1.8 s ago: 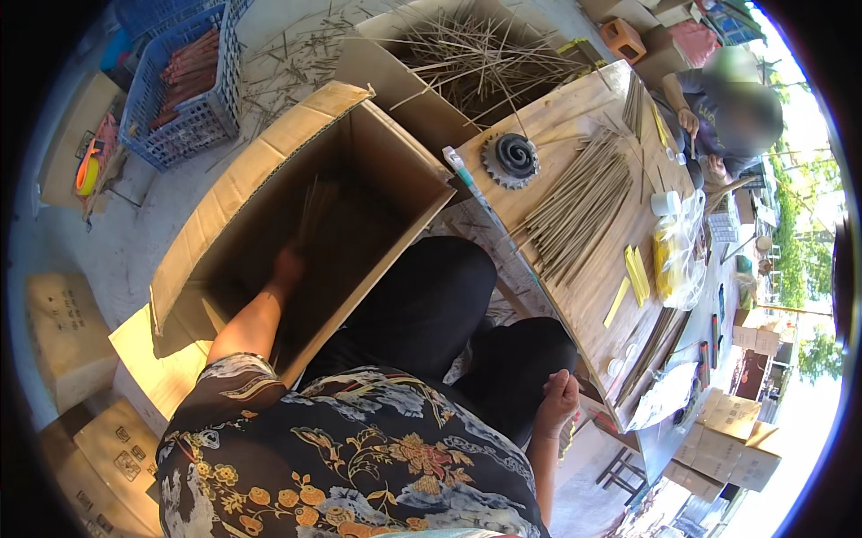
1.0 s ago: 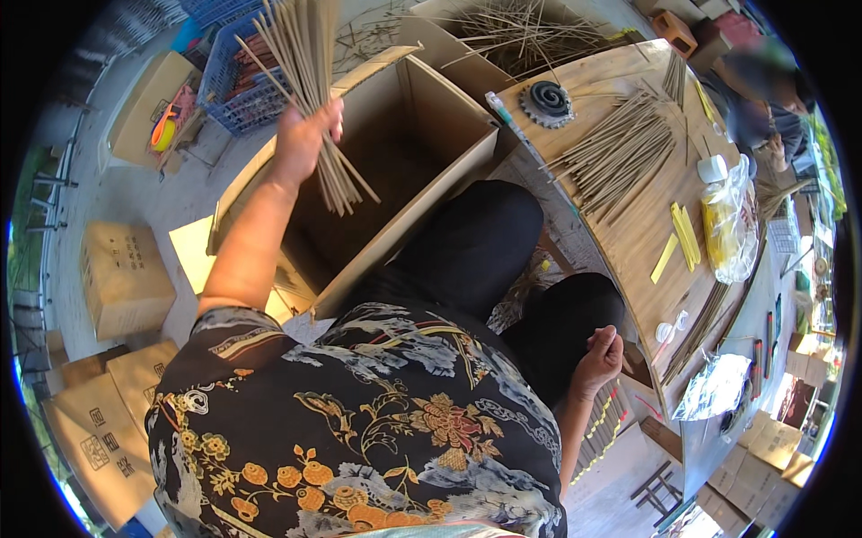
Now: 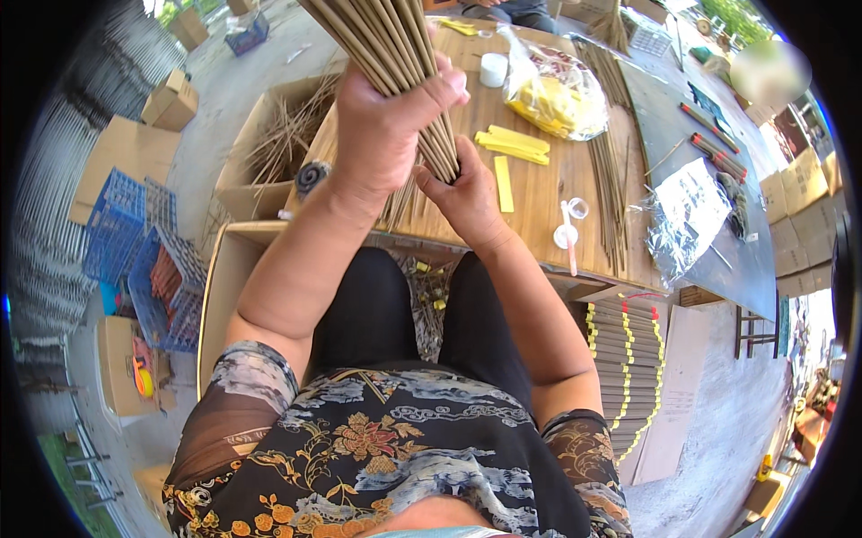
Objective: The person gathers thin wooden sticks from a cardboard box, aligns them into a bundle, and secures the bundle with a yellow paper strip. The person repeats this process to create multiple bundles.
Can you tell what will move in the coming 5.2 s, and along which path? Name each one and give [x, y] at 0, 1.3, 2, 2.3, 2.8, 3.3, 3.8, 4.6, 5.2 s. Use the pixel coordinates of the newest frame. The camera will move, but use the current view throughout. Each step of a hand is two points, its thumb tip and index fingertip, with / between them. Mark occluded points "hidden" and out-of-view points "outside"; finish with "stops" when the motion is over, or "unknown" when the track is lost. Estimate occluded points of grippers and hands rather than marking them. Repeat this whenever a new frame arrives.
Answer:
bundle of thin wooden sticks: [408, 83] [323, 150] [382, 166] [427, 112] [447, 101] [440, 112] [448, 101] [404, 172] [412, 201]
left hand: [458, 80]/[437, 36] [299, 84]/[298, 92] [382, 102]/[384, 93] [460, 112]/[452, 95] [398, 70]/[368, 35] [438, 82]/[423, 78] [114, 62]/[117, 62] [422, 127]/[419, 136] [412, 162]/[440, 162]
right hand: [418, 172]/[435, 149] [463, 115]/[480, 137] [386, 249]/[392, 236] [419, 182]/[427, 164] [432, 165]/[440, 154] [428, 168]/[438, 158] [433, 165]/[443, 158] [398, 242]/[404, 233] [418, 244]/[398, 253]

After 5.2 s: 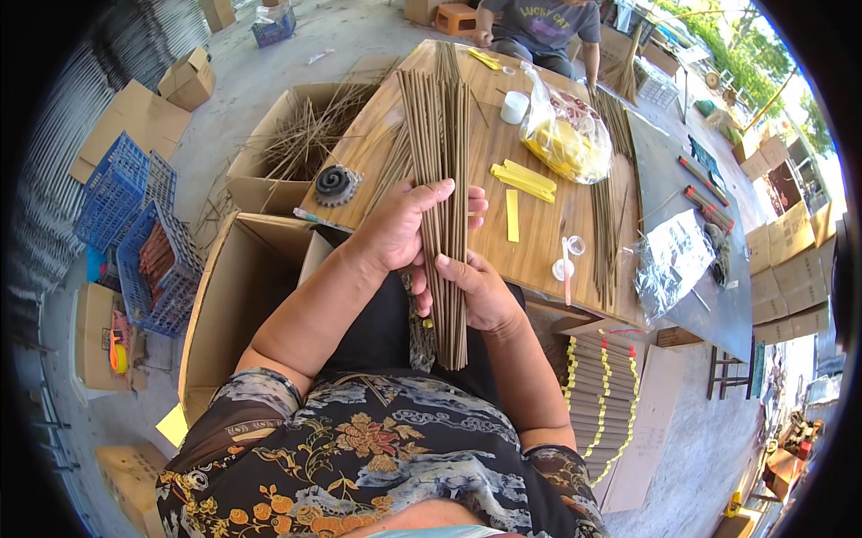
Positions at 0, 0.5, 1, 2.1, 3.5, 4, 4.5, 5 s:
bundle of thin wooden sticks: [442, 218] [443, 226] [444, 222] [525, 229] [512, 231] [464, 140] [473, 126] [426, 186]
small bunch of thin wooden sticks: hidden hidden hidden [401, 195] [418, 176] hidden hidden hidden
left hand: [448, 183]/[469, 187] [434, 193]/[471, 193] [432, 189]/[459, 181] [432, 152]/[431, 156] [394, 115]/[393, 120] [483, 116]/[496, 112] [501, 138]/[495, 145] [431, 110]/[430, 132]
right hand: [443, 257]/[421, 264] [446, 255]/[418, 258] [445, 252]/[424, 249] [510, 231]/[500, 239] [494, 247]/[491, 256] [442, 209]/[447, 206] [448, 190]/[457, 177] [425, 249]/[439, 260]

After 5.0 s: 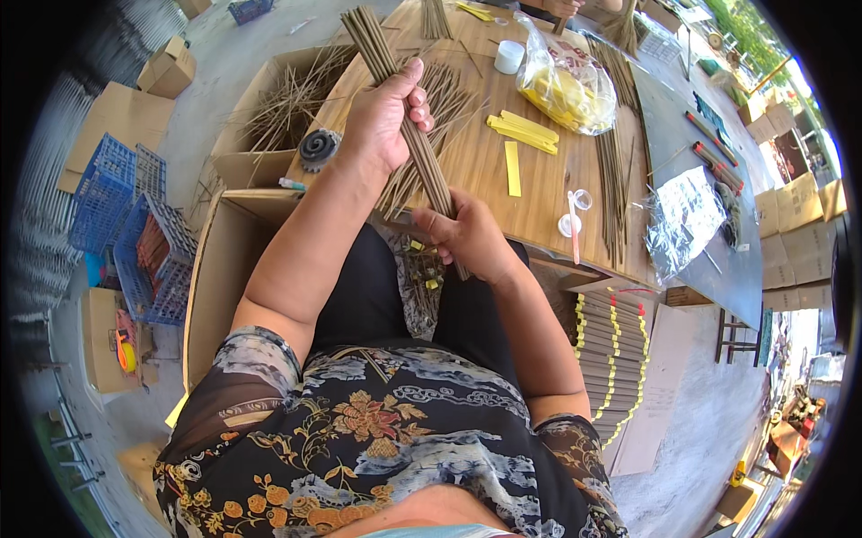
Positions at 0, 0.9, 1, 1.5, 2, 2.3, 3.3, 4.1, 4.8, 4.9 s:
bundle of thin wooden sticks: [414, 141] [329, 155] [322, 157] [336, 160] [355, 162] [374, 163] stops
few thin wooden sticks: hidden hidden hidden [458, 170] [477, 160] [443, 166] hidden hidden hidden hidden
few thin wooden sticks: hidden hidden hidden hidden hidden hidden [463, 171] [481, 149] [464, 158] [467, 156]
left hand: [413, 59]/[414, 83] [291, 99]/[296, 119] [288, 104]/[293, 122] [312, 104]/[316, 120] [345, 104]/[347, 125] [361, 110]/[376, 122] [348, 112]/[352, 124] stops
right hand: [417, 210]/[434, 221] [442, 144]/[449, 159] [433, 128]/[446, 149] [452, 134]/[456, 141] [468, 122]/[461, 126] [434, 127]/[426, 119] [451, 150]/[477, 155] [466, 136]/[471, 147] [445, 140]/[452, 149] [449, 140]/[455, 147]

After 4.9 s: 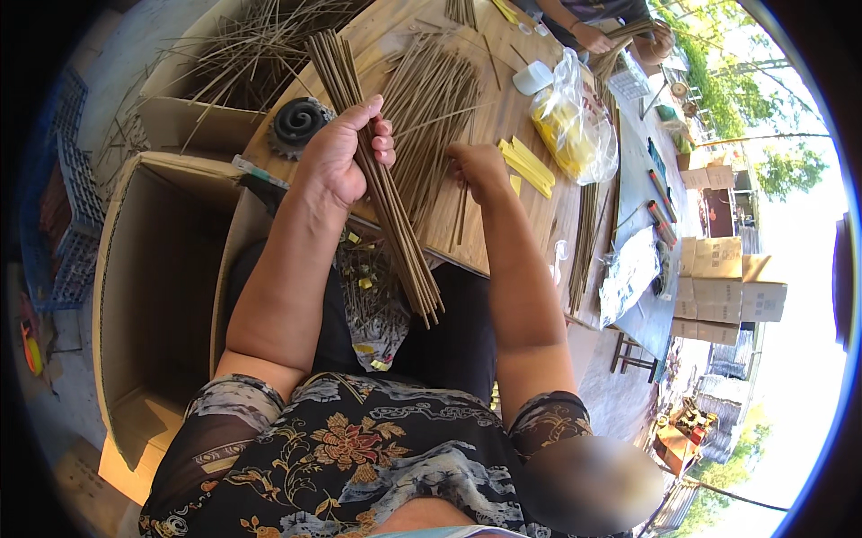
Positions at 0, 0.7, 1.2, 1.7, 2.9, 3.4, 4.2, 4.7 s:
bundle of thin wooden sticks: [376, 175] [379, 181] [383, 182] [405, 177] [530, 115] [544, 114] [497, 113] [499, 110]
few thin wooden sticks: [465, 175] [481, 158] [471, 147] [451, 165] hidden hidden hidden hidden
left hand: [378, 98]/[373, 112] [384, 102]/[382, 114] [386, 99]/[382, 119] [409, 113]/[424, 124] [577, 177]/[576, 152] [596, 185]/[596, 169] [561, 128]/[538, 86] [578, 143]/[583, 117]
right hand: [450, 150]/[454, 161] [472, 151]/[473, 162] [460, 136]/[454, 145] [452, 173]/[434, 190] [469, 180]/[490, 151] [478, 179]/[493, 157] [451, 203]/[467, 193] [456, 202]/[469, 191]

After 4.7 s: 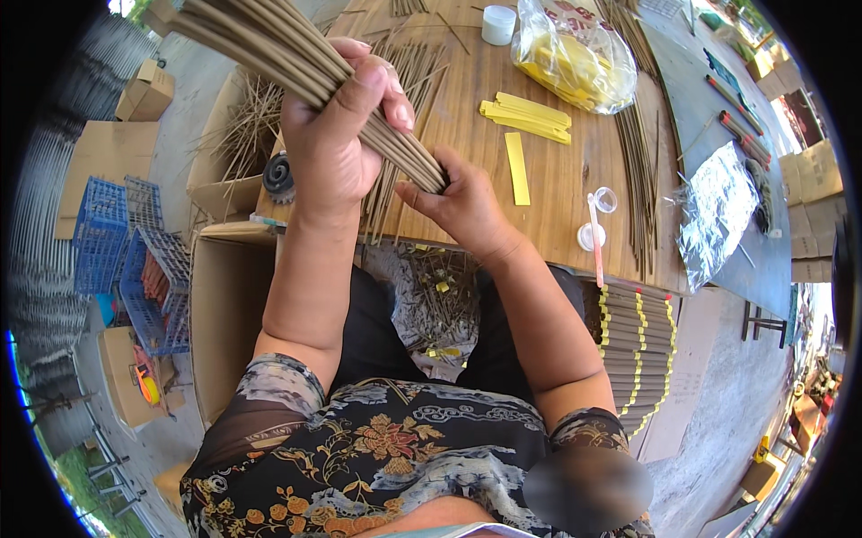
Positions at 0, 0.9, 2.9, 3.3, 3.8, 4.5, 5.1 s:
bundle of thin wooden sticks: [337, 97] [339, 112] [386, 164] [366, 182] [379, 168] stops
left hand: [372, 76]/[372, 45] [327, 59]/[339, 63] [381, 69]/[382, 96] [311, 66]/[321, 85] [365, 76]/[366, 104] [367, 80]/[367, 107] [372, 83]/[368, 108]
right hand: [400, 189]/[421, 172] [396, 224]/[405, 205] [383, 226]/[393, 230] [381, 247]/[390, 251] [379, 224]/[396, 229] [381, 225]/[397, 232] [381, 220]/[398, 223]

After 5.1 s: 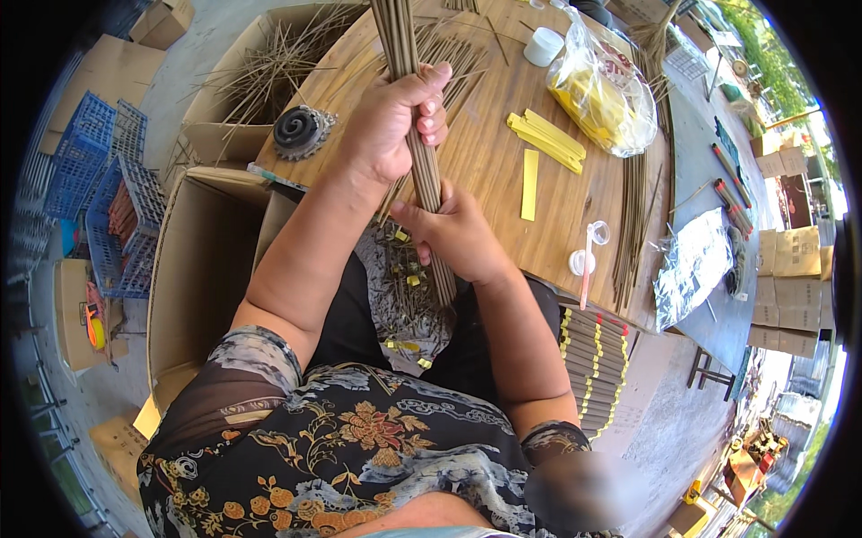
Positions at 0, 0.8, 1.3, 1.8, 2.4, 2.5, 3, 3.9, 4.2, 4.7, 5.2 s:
bundle of thin wooden sticks: [420, 151] [421, 155] [406, 130] [386, 130] [388, 155] [386, 160] [354, 242] [321, 386] [321, 378] [341, 377] [317, 316]
left hand: [442, 66]/[430, 88] [438, 63]/[428, 88] [425, 60]/[416, 73] [384, 39]/[379, 58] [370, 35]/[364, 52] [365, 33]/[357, 54] [304, 74]/[302, 99] [256, 288]/[283, 308] [311, 326]/[321, 345] [313, 289]/[328, 332] [321, 256]/[322, 289]
right hand: [401, 201]/[416, 209] [398, 209]/[407, 221] [410, 197]/[429, 201] [395, 213]/[415, 218] [390, 226]/[405, 230] [385, 238]/[400, 241] [367, 317]/[388, 320] [335, 425]/[362, 424] [334, 418]/[359, 419] [348, 422]/[377, 421] [353, 385]/[378, 383]

